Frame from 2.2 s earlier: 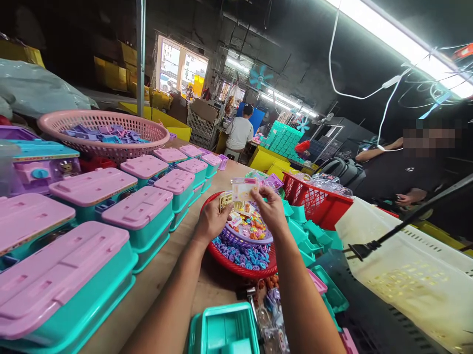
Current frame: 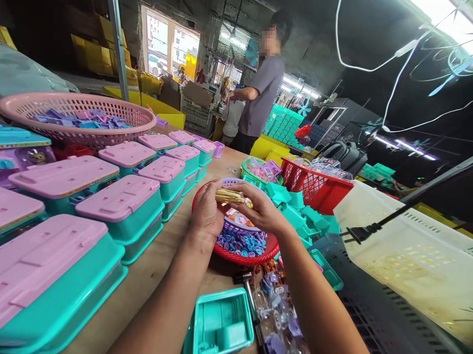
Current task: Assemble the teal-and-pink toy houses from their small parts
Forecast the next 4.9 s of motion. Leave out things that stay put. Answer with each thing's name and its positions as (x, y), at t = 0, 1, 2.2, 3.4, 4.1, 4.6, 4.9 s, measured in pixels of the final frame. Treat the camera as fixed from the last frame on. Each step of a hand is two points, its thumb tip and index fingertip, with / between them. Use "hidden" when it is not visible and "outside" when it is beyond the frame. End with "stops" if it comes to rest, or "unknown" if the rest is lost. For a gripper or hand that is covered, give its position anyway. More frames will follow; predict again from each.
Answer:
bunch of yellow plastic parts with sticker packet: (232, 198) (233, 208) (274, 345) outside outside outside outside
teal toy house with decorated front: (220, 323) (220, 323) (220, 323) (220, 323) (215, 330) (212, 333) (209, 339)
right hand: (233, 207)/(226, 192) (251, 216)/(250, 214) (255, 269)/(254, 251) (243, 316)/(239, 304) (241, 308)/(237, 313) (234, 322)/(225, 296) (222, 344)/(229, 294)

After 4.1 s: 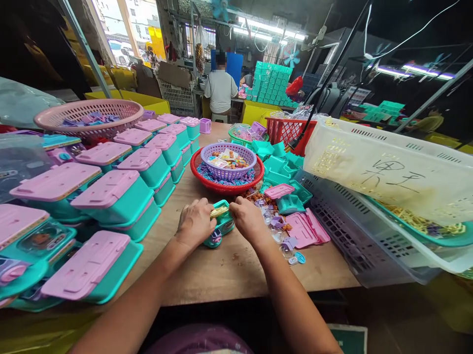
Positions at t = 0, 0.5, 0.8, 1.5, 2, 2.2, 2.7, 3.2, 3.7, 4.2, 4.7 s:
teal toy house with decorated front: (220, 225) (218, 226) (216, 226) (218, 224) (228, 223) (225, 227) (227, 236) (226, 237) (228, 239) (192, 289) (76, 301)
pink toy house roof: (279, 191) (279, 191) (279, 191) (279, 191) (264, 193) (243, 215) (226, 223) (226, 223) (227, 222) (201, 265) (78, 266)
left hand: (212, 217)/(212, 215) (213, 212)/(213, 213) (215, 212)/(212, 207) (214, 214)/(215, 203) (232, 194)/(232, 193) (213, 198)/(223, 202) (213, 204)/(219, 204) (215, 206)/(217, 198) (219, 227)/(203, 206) (202, 302)/(173, 255) (82, 317)/(24, 277)
right hand: (231, 209)/(230, 213) (227, 214)/(220, 205) (220, 221)/(220, 201) (220, 228)/(217, 211) (268, 189)/(263, 188) (234, 199)/(227, 201) (210, 205)/(209, 205) (214, 199)/(209, 198) (221, 193)/(222, 202) (214, 258)/(212, 245) (86, 310)/(112, 250)

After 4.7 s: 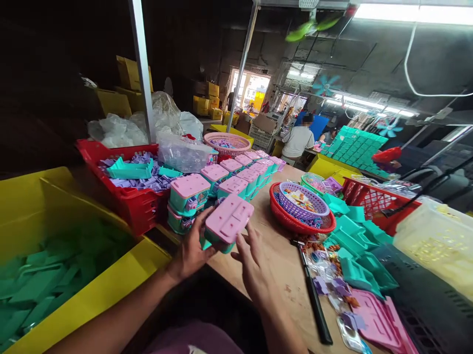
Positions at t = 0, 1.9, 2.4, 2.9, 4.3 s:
teal toy house with decorated front: (223, 234) (215, 216) hidden hidden hidden
pink toy house roof: (230, 217) (215, 201) hidden hidden hidden
right hand: (241, 239)/(244, 219) (214, 227)/(233, 209) (368, 313)/(384, 309) (357, 288)/(367, 282) (347, 268)/(352, 262)

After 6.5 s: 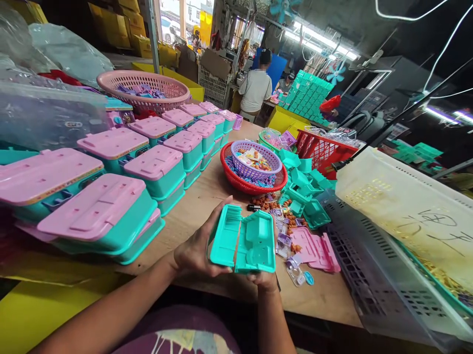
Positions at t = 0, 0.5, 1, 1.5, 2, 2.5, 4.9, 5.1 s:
plain teal two-part toy house body: (244, 241) (248, 244) (243, 243) (241, 236) (243, 237) (240, 237) stops
left hand: (231, 272)/(228, 197) (240, 277)/(236, 200) (241, 273)/(236, 203) (231, 230)/(232, 206) (236, 237)/(232, 206) (240, 244)/(232, 205) (234, 237)/(225, 208) (233, 242)/(226, 207)

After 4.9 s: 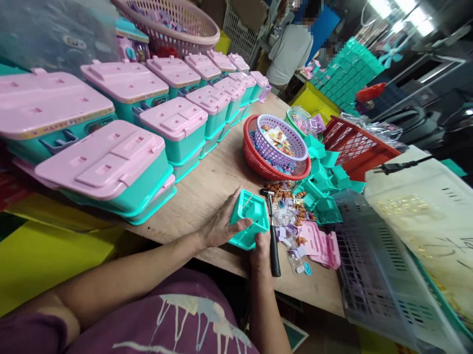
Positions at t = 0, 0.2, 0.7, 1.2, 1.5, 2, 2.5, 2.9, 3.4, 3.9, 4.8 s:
plain teal two-part toy house body: (250, 220) (251, 221) (245, 229) (239, 238) (243, 234) (254, 235) (254, 239) (252, 244) (251, 243) (251, 243) (251, 238)
left hand: (253, 221)/(243, 187) (252, 226)/(245, 187) (241, 250)/(249, 200) (235, 274)/(250, 218) (249, 260)/(247, 217) (242, 239)/(236, 221) (268, 223)/(269, 227) (265, 233)/(268, 230) (262, 236)/(264, 229) (260, 235)/(263, 230) (245, 260)/(251, 246)

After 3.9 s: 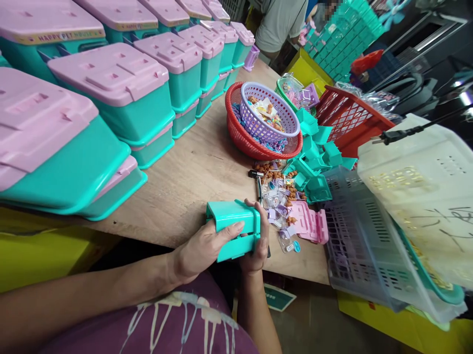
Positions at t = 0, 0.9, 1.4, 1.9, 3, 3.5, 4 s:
plain teal two-part toy house body: (234, 230) (234, 225) (241, 226) stops
left hand: (244, 222)/(249, 215) (227, 251)/(234, 234) (236, 221)/(254, 197) (228, 221)/(249, 197) (227, 227)/(246, 195) (225, 228)/(246, 197) (232, 224)/(250, 198)
right hand: (262, 235)/(254, 204) (263, 224)/(253, 197) (270, 218)/(260, 196) (274, 213)/(260, 202) unknown

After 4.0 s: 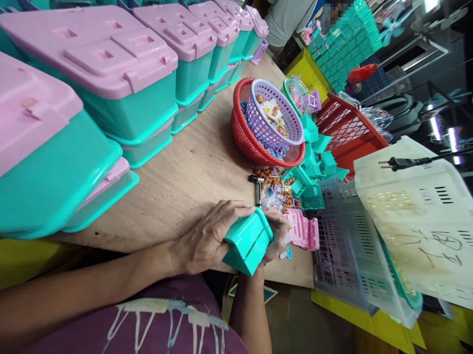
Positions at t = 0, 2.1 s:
plain teal two-part toy house body: (249, 241) (226, 245)
right hand: (282, 217)/(264, 199) (259, 215)/(230, 205)

